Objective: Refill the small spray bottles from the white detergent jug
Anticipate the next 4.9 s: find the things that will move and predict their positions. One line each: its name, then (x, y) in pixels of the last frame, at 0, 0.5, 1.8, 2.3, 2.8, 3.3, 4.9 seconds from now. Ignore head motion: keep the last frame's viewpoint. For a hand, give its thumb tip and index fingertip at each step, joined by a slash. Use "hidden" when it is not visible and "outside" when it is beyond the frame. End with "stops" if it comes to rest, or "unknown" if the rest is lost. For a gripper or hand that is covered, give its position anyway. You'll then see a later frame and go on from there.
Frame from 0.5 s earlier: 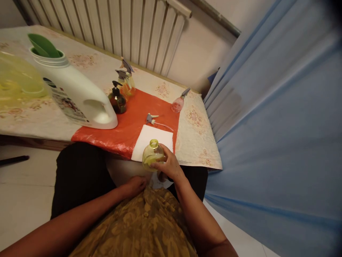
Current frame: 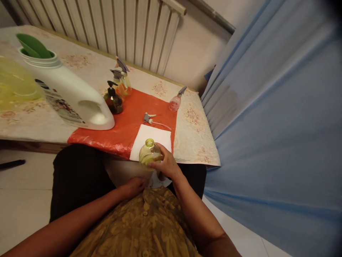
small yellow translucent bottle: (149, 154) (150, 155) (146, 152) (138, 150) (134, 151) (137, 149) hidden
white detergent jug with green spout: (67, 93) (67, 93) (67, 93) (67, 93) (67, 93) (67, 93) (57, 101)
left hand: (146, 187)/(143, 191) (145, 186)/(142, 188) (145, 165)/(146, 169) (133, 148)/(145, 149) (125, 146)/(139, 145) (137, 158)/(139, 142) unknown
right hand: (147, 165)/(152, 143) (147, 166)/(152, 144) (145, 162)/(148, 141) (136, 160)/(140, 138) (133, 160)/(137, 138) (138, 155)/(139, 140) (83, 108)/(87, 102)

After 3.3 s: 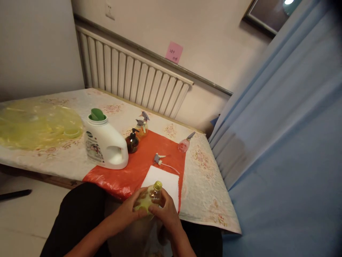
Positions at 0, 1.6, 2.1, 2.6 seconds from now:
small yellow translucent bottle: (148, 199) hidden hidden (141, 176)
white detergent jug with green spout: (104, 143) (97, 147) (86, 144) (96, 121)
right hand: (149, 208)/(152, 188) (112, 151)/(116, 146) (98, 144)/(104, 142) (121, 125)/(128, 124)

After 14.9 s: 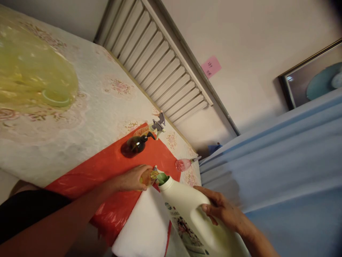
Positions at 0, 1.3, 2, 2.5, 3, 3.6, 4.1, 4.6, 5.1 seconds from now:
small yellow translucent bottle: (149, 177) (145, 180) (129, 188) (129, 188) (129, 188) (145, 181) (149, 178) (151, 177) (151, 175)
white detergent jug with green spout: (197, 218) (193, 218) (165, 141) (120, 150) (117, 149) stops
gray trigger spray head with tube: hidden (157, 176) (157, 176) (157, 176) (157, 176) (158, 175) (161, 172) (208, 160) (189, 163)
left hand: (147, 187)/(154, 171) (143, 187)/(149, 167) (105, 232)/(113, 234) unknown
right hand: (200, 206)/(192, 190) (212, 223)/(212, 219) (179, 165)/(185, 143) (129, 164)/(139, 151) (130, 165)/(138, 156) (160, 181)/(160, 176) (162, 179)/(160, 177) (200, 166)/(200, 162) (181, 169)/(183, 163)

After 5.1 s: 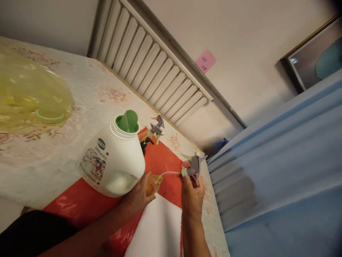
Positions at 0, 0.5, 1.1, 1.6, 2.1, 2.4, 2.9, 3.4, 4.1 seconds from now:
gray trigger spray head with tube: (193, 166) (168, 172) (168, 171) (169, 171) (166, 173) (166, 173) (168, 175) (170, 176) (170, 178)
left hand: (151, 193)/(151, 173) (151, 194)/(152, 173) (151, 193)/(152, 173) (151, 194)/(152, 173) (152, 194)/(153, 174) (153, 194)/(153, 174) (149, 194)/(154, 173) (151, 196)/(156, 175) (151, 196)/(157, 179)
right hand: (185, 173)/(187, 167) (163, 180)/(163, 173) (164, 179)/(163, 173) (162, 179)/(164, 172) (160, 179)/(160, 178) (159, 181)/(159, 178) (159, 179)/(161, 176) (159, 179)/(162, 177) (160, 180)/(163, 180)

